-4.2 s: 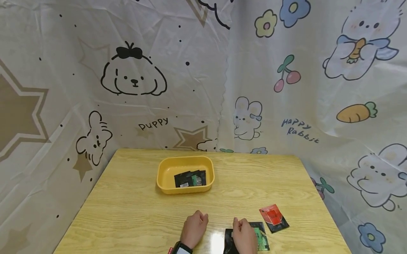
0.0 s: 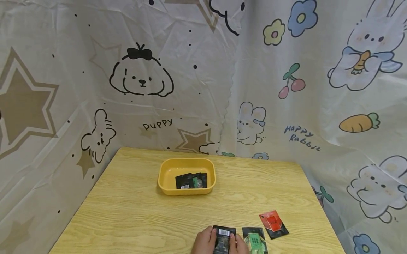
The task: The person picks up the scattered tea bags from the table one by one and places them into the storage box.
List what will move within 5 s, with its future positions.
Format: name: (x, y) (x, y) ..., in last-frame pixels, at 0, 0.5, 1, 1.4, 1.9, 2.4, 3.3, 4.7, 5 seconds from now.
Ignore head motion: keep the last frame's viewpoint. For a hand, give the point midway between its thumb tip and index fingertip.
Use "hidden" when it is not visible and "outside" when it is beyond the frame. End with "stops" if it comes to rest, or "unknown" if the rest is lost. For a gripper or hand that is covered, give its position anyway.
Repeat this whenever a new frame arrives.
black tea bag with barcode: (223, 240) (220, 238) (215, 231) (211, 225) (207, 217) (203, 212) (199, 204) (196, 193) (196, 190)
left hand: (212, 229) (209, 227) (204, 221) (200, 215) (195, 208) (192, 204) (188, 196) (185, 187) (184, 184)

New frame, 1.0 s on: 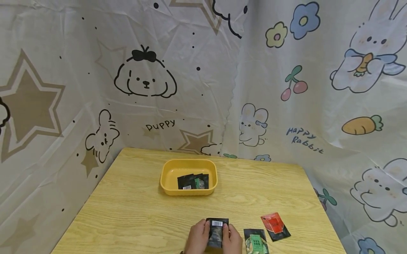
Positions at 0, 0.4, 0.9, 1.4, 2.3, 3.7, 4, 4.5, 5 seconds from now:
black tea bag with barcode: (216, 232) (213, 226) (209, 217) (205, 212) (201, 204) (198, 194) (197, 191) (196, 188) (195, 185)
left hand: (205, 221) (202, 216) (197, 208) (194, 204) (190, 197) (187, 187) (186, 185) (186, 182) (185, 179)
right hand: (219, 224) (215, 217) (210, 209) (207, 204) (204, 197) (201, 188) (201, 186) (199, 182) (198, 179)

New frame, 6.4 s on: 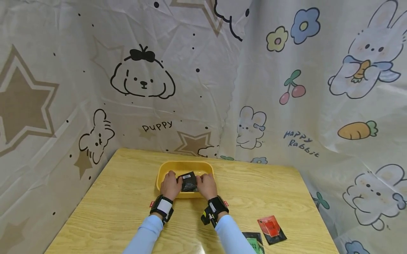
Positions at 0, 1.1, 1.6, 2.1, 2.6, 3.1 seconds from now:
left hand: (175, 173) (182, 184) (186, 196) (191, 211) (195, 219) (200, 223)
right hand: (194, 176) (206, 177) (209, 188) (218, 205) (222, 213) (233, 216)

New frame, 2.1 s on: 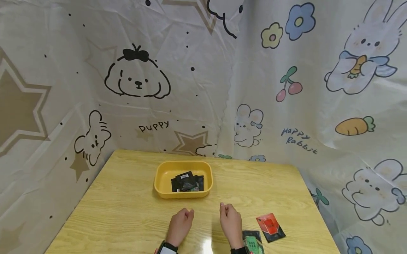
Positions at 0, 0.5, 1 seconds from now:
left hand: (188, 211) (193, 219) (198, 223)
right hand: (216, 204) (220, 212) (231, 215)

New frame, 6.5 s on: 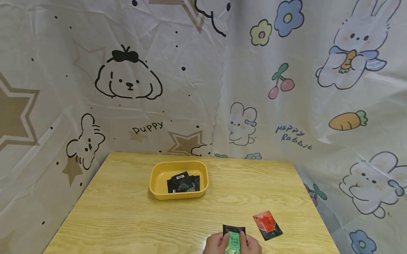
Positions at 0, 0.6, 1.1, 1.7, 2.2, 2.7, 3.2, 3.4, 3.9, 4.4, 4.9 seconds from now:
green-label tea bag: (234, 240) (218, 231) (208, 223) (201, 219) (198, 214) (195, 210) (194, 204) (193, 203) (191, 198) (190, 193) (190, 187)
left hand: (226, 233) (210, 226) (200, 218) (194, 214) (190, 211) (187, 206) (185, 201) (184, 200) (182, 196) (182, 191) (180, 185)

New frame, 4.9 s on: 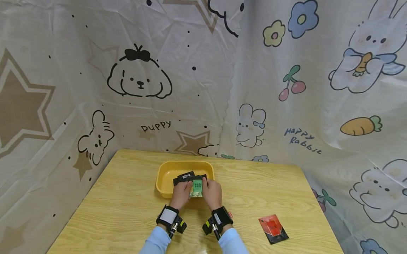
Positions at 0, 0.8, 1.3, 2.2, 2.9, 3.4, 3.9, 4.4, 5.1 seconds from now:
left hand: (187, 184) (185, 177) (185, 176) (189, 183) (194, 195) (198, 201) (200, 203) (206, 210) (217, 222)
right hand: (200, 181) (198, 175) (198, 173) (206, 174) (215, 185) (221, 191) (233, 200) (243, 204) (269, 214)

